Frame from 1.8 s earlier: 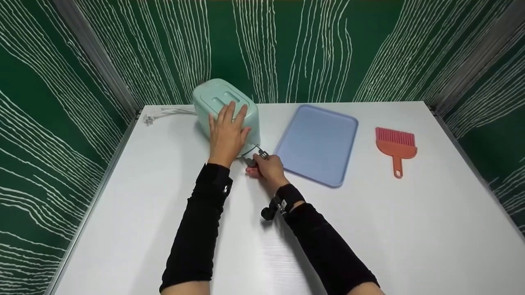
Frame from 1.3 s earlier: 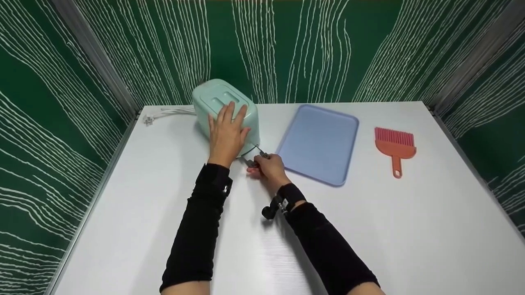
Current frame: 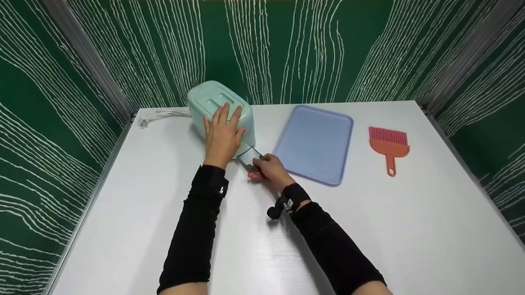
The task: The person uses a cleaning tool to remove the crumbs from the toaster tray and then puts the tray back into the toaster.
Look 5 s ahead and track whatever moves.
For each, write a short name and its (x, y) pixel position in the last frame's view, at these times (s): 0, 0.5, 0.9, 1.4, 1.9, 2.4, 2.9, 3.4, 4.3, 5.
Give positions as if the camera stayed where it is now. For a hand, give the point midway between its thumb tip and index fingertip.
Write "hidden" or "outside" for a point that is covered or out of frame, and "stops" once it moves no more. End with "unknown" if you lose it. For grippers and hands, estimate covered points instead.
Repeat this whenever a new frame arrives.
metal toaster crumb tray: (250, 157) (251, 159) (252, 160) (253, 162) (254, 163) (254, 164) (255, 165) (257, 166) (259, 169) (265, 169)
right hand: (266, 160) (267, 162) (267, 166) (270, 169) (271, 171) (271, 169) (272, 171) (275, 174) (280, 178) (285, 181)

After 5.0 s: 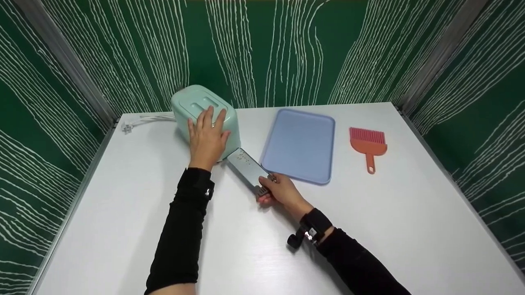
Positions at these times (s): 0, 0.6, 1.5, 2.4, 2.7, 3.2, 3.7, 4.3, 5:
metal toaster crumb tray: (250, 170) (256, 166) (277, 149) (282, 143) (282, 141) (285, 143) (287, 144) (289, 148) (286, 152)
right hand: (271, 181) (276, 177) (295, 162) (298, 156) (297, 157) (298, 161) (299, 163) (300, 168) (358, 151)

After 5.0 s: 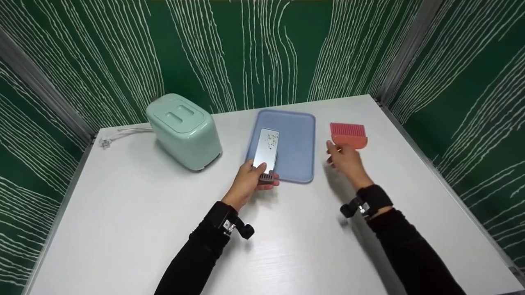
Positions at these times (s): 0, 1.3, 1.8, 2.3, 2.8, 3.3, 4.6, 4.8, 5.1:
metal toaster crumb tray: (266, 153) (265, 157) (263, 157) (264, 155) (263, 155) (258, 166) (263, 152) stops
orange hand brush with pink bristles: (349, 138) (349, 143) (349, 142) (336, 136) (305, 138) (280, 148) (292, 142) (293, 141) (296, 140)
right hand: (338, 147) (361, 157) (366, 155) (357, 149) (330, 151) (305, 158) (313, 153) (315, 152) (317, 151)

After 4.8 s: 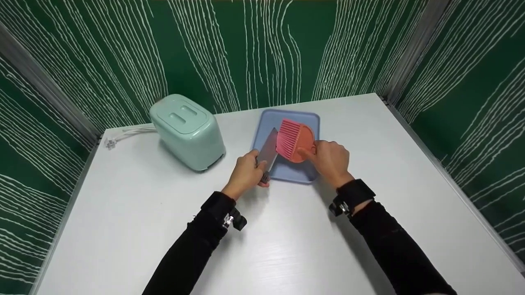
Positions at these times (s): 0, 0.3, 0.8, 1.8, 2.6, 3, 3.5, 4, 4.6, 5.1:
metal toaster crumb tray: (267, 152) (268, 152) (271, 151) (269, 146) (274, 145) (273, 145) (275, 146) (272, 144) (274, 144) (276, 145)
orange hand brush with pink bristles: (296, 142) (300, 141) (307, 137) (298, 141) (313, 130) (316, 129) (314, 132) (311, 153) (289, 175) (294, 167)
right hand: (318, 153) (321, 152) (329, 149) (321, 156) (334, 145) (338, 143) (335, 146) (336, 163) (317, 182) (321, 174)

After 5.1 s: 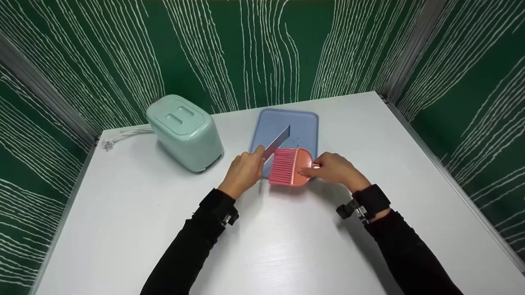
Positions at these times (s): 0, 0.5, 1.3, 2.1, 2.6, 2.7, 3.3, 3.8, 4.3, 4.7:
orange hand brush with pink bristles: (293, 167) (302, 158) (299, 157) (297, 159) (301, 159) (302, 159) (286, 163) (295, 157) (306, 155) (313, 146)
right hand: (320, 174) (328, 164) (326, 164) (325, 166) (327, 164) (328, 165) (315, 170) (321, 165) (330, 164) (336, 157)

